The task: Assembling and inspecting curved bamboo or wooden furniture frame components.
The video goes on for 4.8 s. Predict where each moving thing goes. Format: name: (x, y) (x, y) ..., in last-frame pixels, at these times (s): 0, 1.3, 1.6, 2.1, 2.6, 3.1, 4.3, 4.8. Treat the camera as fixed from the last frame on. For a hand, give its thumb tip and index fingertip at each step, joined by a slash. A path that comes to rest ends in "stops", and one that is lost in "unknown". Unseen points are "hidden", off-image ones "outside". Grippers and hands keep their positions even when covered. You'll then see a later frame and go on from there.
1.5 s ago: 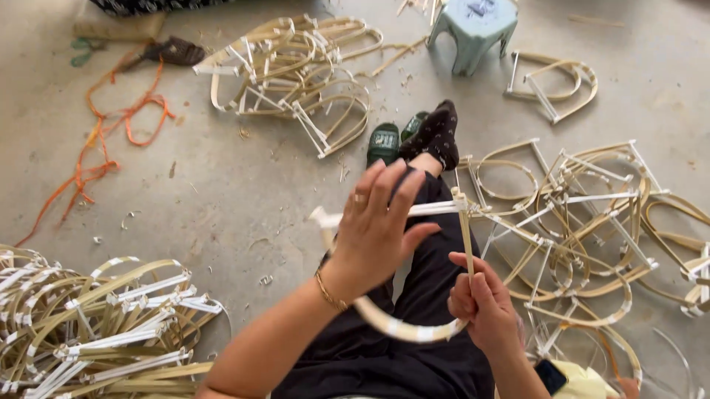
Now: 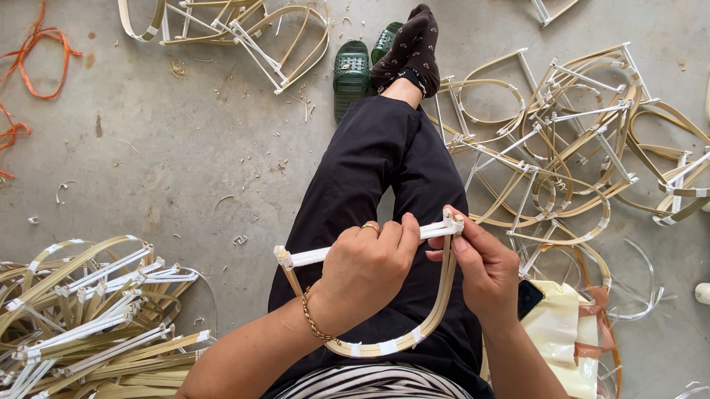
U-shaped bamboo frame with white crossbar: (372, 286) (401, 254) (410, 256) (406, 223) (481, 227) (506, 229) (419, 256) (369, 222)
dark gray cloth: hidden hidden hidden hidden hidden hidden (500, 282) (461, 247)
left hand: (402, 239)/(405, 216) (339, 219)/(335, 194) (339, 214)/(343, 201) (339, 172)/(345, 158) (367, 218)/(372, 181) (383, 229)/(386, 196) (437, 248)/(439, 240) (382, 248)/(390, 222)
right hand: (459, 238)/(451, 210) (479, 226)/(461, 204) (481, 239)/(466, 213) (461, 258)/(469, 209) (602, 283)/(546, 261) (639, 284)/(579, 267) (511, 278)/(508, 274) (474, 227)/(463, 223)

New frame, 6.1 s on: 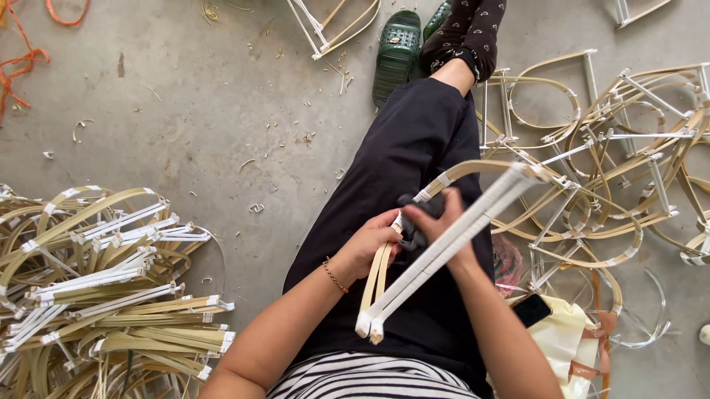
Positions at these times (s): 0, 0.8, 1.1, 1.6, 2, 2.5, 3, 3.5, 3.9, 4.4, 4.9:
U-shaped bamboo frame with white crossbar: (438, 238) (468, 232) (456, 199) (426, 156) (462, 193) (436, 184) (432, 201) (412, 147) (457, 143) (452, 229) (460, 246)
dark gray cloth: (419, 219) (419, 224) (424, 207) (458, 214) (416, 210) (425, 189) (435, 185) (511, 284) hidden hidden hidden
left hand: (401, 233)/(414, 216) (406, 229)/(414, 208) (400, 227)/(411, 206) (396, 222)/(394, 226) (408, 224)/(416, 212) (399, 227)/(410, 213) (399, 235)/(412, 222) (399, 205)/(413, 203) (388, 189)/(382, 177) (392, 216)/(380, 195) (395, 202)/(394, 196)
right hand: (411, 205)/(429, 194) (411, 205)/(412, 204) (410, 200)/(431, 180) (446, 203)/(457, 167) (410, 200)/(415, 196) (420, 191)/(431, 171) (431, 179)/(455, 148) (508, 266)/(515, 256) (507, 257)/(525, 205) (505, 254)/(498, 236) (498, 287)/(505, 268)

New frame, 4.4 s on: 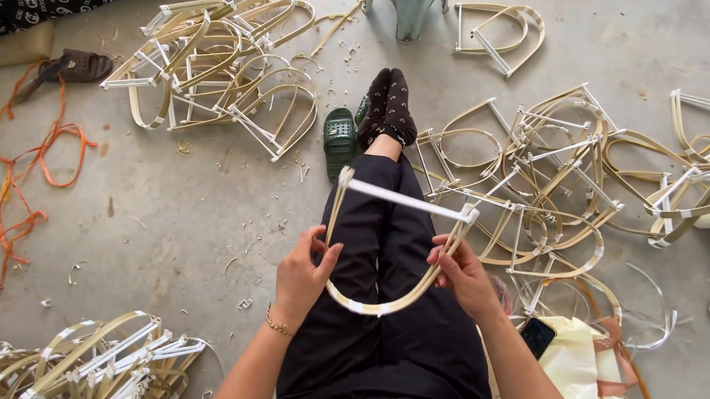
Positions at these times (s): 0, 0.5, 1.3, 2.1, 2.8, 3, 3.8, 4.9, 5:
U-shaped bamboo frame with white crossbar: (394, 244) (402, 256) (395, 253) (399, 266) (398, 254) (405, 247) (434, 272) (417, 254) (416, 253)
left hand: (338, 246)/(325, 231) (337, 233)/(336, 229) (333, 234)/(334, 235) (329, 236)/(335, 227) (328, 239)/(332, 226) (354, 265)/(344, 242) (393, 300)/(401, 263) (417, 258)/(427, 269) (417, 263)/(421, 270)
right hand: (446, 254)/(437, 240) (446, 282)/(447, 265) (444, 299)/(445, 258) (445, 313)/(448, 263) (454, 278)/(454, 235) (454, 252)/(448, 225) (455, 250)/(446, 227) (467, 262)/(462, 245) (449, 251)/(457, 226)

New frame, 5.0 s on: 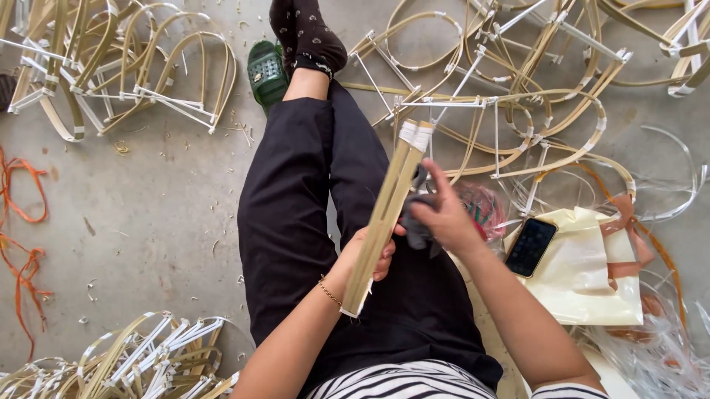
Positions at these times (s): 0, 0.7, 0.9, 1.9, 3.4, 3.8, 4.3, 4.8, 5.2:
U-shaped bamboo frame with white crossbar: (386, 219) (379, 216) (375, 194) (380, 243) (389, 208) (379, 227) (216, 246) (224, 220) (164, 172)
dark gray cloth: (422, 216) (419, 216) (444, 215) hidden hidden hidden hidden hidden (456, 222)
left hand: (389, 230)/(397, 235) (379, 225)/(394, 230) (349, 212)/(361, 208) (293, 226)/(297, 213) (306, 233)/(312, 218) (302, 238)/(307, 228) (249, 280)/(254, 273) (242, 259)/(249, 255) (277, 212)/(253, 193)
right hand: (418, 206)/(422, 172) (420, 215)/(425, 184) (441, 225)/(439, 198) (424, 260)/(417, 228) (428, 316)/(435, 280) (439, 317)/(437, 302) (453, 212)/(437, 178) (430, 244)/(411, 216) (456, 211)/(457, 188)

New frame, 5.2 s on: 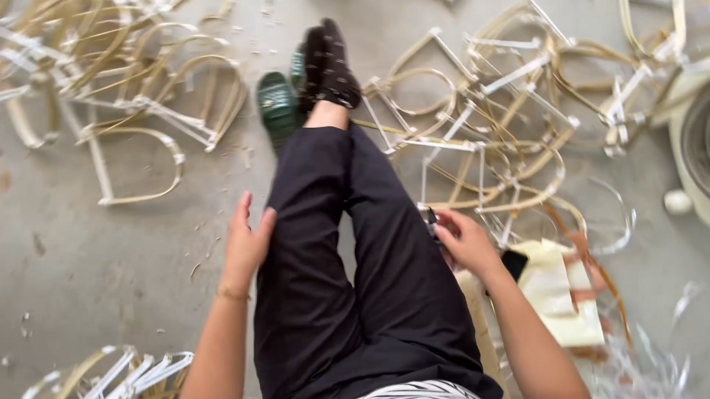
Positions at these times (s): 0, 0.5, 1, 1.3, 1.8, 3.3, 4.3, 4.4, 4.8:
U-shaped bamboo frame with white crossbar: (438, 175) (423, 184) (454, 163) (365, 277) (352, 260) (394, 194) (353, 220) (349, 212) (377, 214)
dark gray cloth: (433, 225) (433, 225) (433, 225) hidden hidden (430, 233) (343, 243) (354, 176) (379, 165)
left hand: (269, 213)/(245, 193) (306, 231)/(291, 209) (349, 198)/(310, 156) (303, 212)/(302, 190) (289, 244)/(287, 215) (373, 252)/(384, 239) (341, 272)/(349, 250) (340, 279)/(351, 250) (338, 276)/(344, 244)
right hand: (436, 230)/(437, 211) (443, 198)/(443, 192) (476, 229)/(493, 212) (428, 300)/(428, 263) (425, 260)/(414, 241) (443, 246)/(448, 231) (371, 228)/(357, 225) (389, 184)/(380, 178) (382, 203)/(367, 189)

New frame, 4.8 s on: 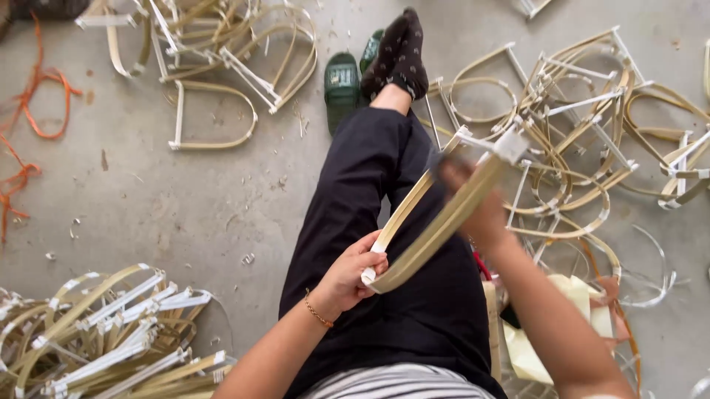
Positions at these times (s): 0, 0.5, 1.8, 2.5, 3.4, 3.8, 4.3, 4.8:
U-shaped bamboo frame with white crossbar: (442, 205) (501, 263) (434, 196) (430, 233) (415, 256) (342, 303) (378, 287) (378, 282)
dark gray cloth: (446, 168) (423, 226) (477, 251) (476, 233) (476, 233) (476, 233) (462, 236) (515, 277)
red-handled pruning shears: (479, 264) (479, 264) (479, 264) (479, 264) (479, 264) (479, 264) (471, 259) (466, 256)
left hand: (382, 257)/(393, 231) (385, 262)/(403, 240) (378, 217)/(378, 196) (368, 237)/(353, 207) (349, 206)/(355, 188) (427, 242)/(444, 241) (404, 241)/(418, 244) (404, 237)/(418, 236)
right hand: (441, 202)/(431, 185) (432, 234)/(423, 224) (471, 268)/(480, 234) (461, 259)/(450, 255) (445, 303)/(441, 296) (390, 298)/(378, 299) (457, 254)/(462, 248) (473, 279)/(484, 274)

